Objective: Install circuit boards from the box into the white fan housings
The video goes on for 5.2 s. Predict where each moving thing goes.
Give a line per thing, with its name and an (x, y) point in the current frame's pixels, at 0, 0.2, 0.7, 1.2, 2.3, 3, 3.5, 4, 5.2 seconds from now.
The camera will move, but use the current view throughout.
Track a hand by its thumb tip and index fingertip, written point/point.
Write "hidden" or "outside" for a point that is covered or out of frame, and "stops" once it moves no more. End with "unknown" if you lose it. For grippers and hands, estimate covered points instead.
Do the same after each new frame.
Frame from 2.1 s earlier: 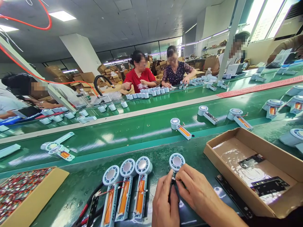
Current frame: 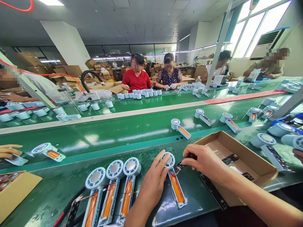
black circuit board: (186, 160) (185, 166) (183, 172) (186, 169) (184, 174) (176, 176) (181, 184) stops
left hand: (167, 168)/(171, 156) (171, 175)/(171, 157) (171, 174)/(171, 157) (171, 173)/(172, 155) (169, 172)/(169, 154) (167, 171)/(167, 156) (171, 172)/(168, 155) stops
right hand: (183, 160)/(186, 161) (184, 157)/(183, 161) (189, 172)/(191, 177) (184, 172)/(176, 166) (183, 178)/(175, 171) (178, 179)/(174, 169) (191, 188)/(183, 177) (185, 196)/(179, 186) (185, 190)/(184, 184)

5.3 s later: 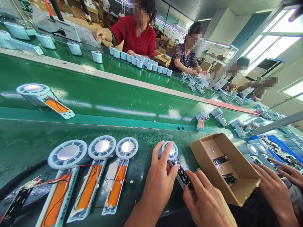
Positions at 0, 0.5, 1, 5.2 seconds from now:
white fan housing with orange battery: (176, 166) (176, 165) (172, 165) (187, 111)
black circuit board: (183, 175) (181, 174) (177, 175) (187, 116)
right hand: (188, 184)/(184, 175) (187, 190)/(185, 172) (192, 176)/(181, 165) unknown

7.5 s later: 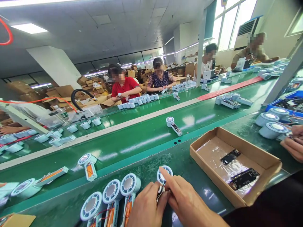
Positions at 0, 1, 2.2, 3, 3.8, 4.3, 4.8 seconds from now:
black circuit board: (160, 192) (148, 185) (151, 202) (160, 203) (158, 203) (157, 203) (157, 206)
left hand: (164, 189)/(166, 196) (167, 184)/(161, 183) (162, 196)/(163, 198) (166, 199)/(171, 202) unknown
right hand: (174, 194)/(161, 169) (167, 194)/(161, 177) (170, 195)/(166, 202) (167, 199)/(163, 208) (182, 189)/(176, 188) (173, 206)/(169, 200) (169, 199)/(164, 199)

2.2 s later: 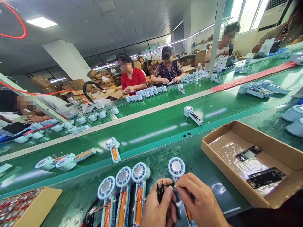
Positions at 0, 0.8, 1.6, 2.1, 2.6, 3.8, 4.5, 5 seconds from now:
black circuit board: (160, 190) (170, 192) (168, 192) (167, 192) (166, 194) (167, 193) (169, 193) (167, 194)
left hand: (172, 186)/(172, 187) (176, 189)/(180, 192) unknown
right hand: (180, 186)/(176, 193) (177, 190)/(173, 198) (193, 181)/(186, 180) (183, 197)/(179, 191) (179, 190)/(174, 189) (178, 190)/(175, 196) (173, 186)/(177, 200) (187, 200)/(180, 197)

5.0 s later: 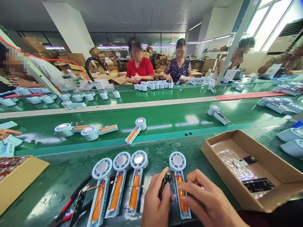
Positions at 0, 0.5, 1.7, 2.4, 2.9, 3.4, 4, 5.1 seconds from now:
black circuit board: (164, 185) (167, 187) (174, 181) (175, 178) (186, 165) (198, 161) (202, 184) (195, 186)
left hand: (168, 182)/(168, 169) (170, 184)/(171, 175) (170, 189)/(173, 171) (167, 190)/(174, 170) (181, 182)/(171, 152) (178, 178)/(180, 159) (178, 177)/(179, 159) (175, 179)/(177, 158)
right hand: (187, 192)/(180, 189) (185, 187)/(184, 197) (183, 180)/(177, 185) (181, 177)/(177, 182) (184, 169)/(171, 154) (191, 167)/(193, 162) (204, 185)/(200, 182) (189, 193)/(184, 186)

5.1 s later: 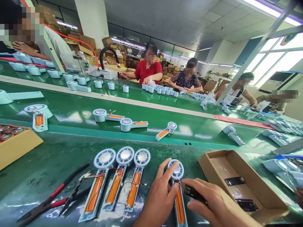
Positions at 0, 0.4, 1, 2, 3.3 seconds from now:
white fan housing with orange battery: (178, 189) (177, 186) (179, 184) (181, 183) (184, 184)
black circuit board: (195, 194) (186, 190) (185, 192) (186, 193) (189, 201)
right hand: (189, 199)/(183, 192) (181, 190)/(175, 186) (182, 196)/(180, 183) (190, 200)/(182, 184) (195, 207)/(187, 190)

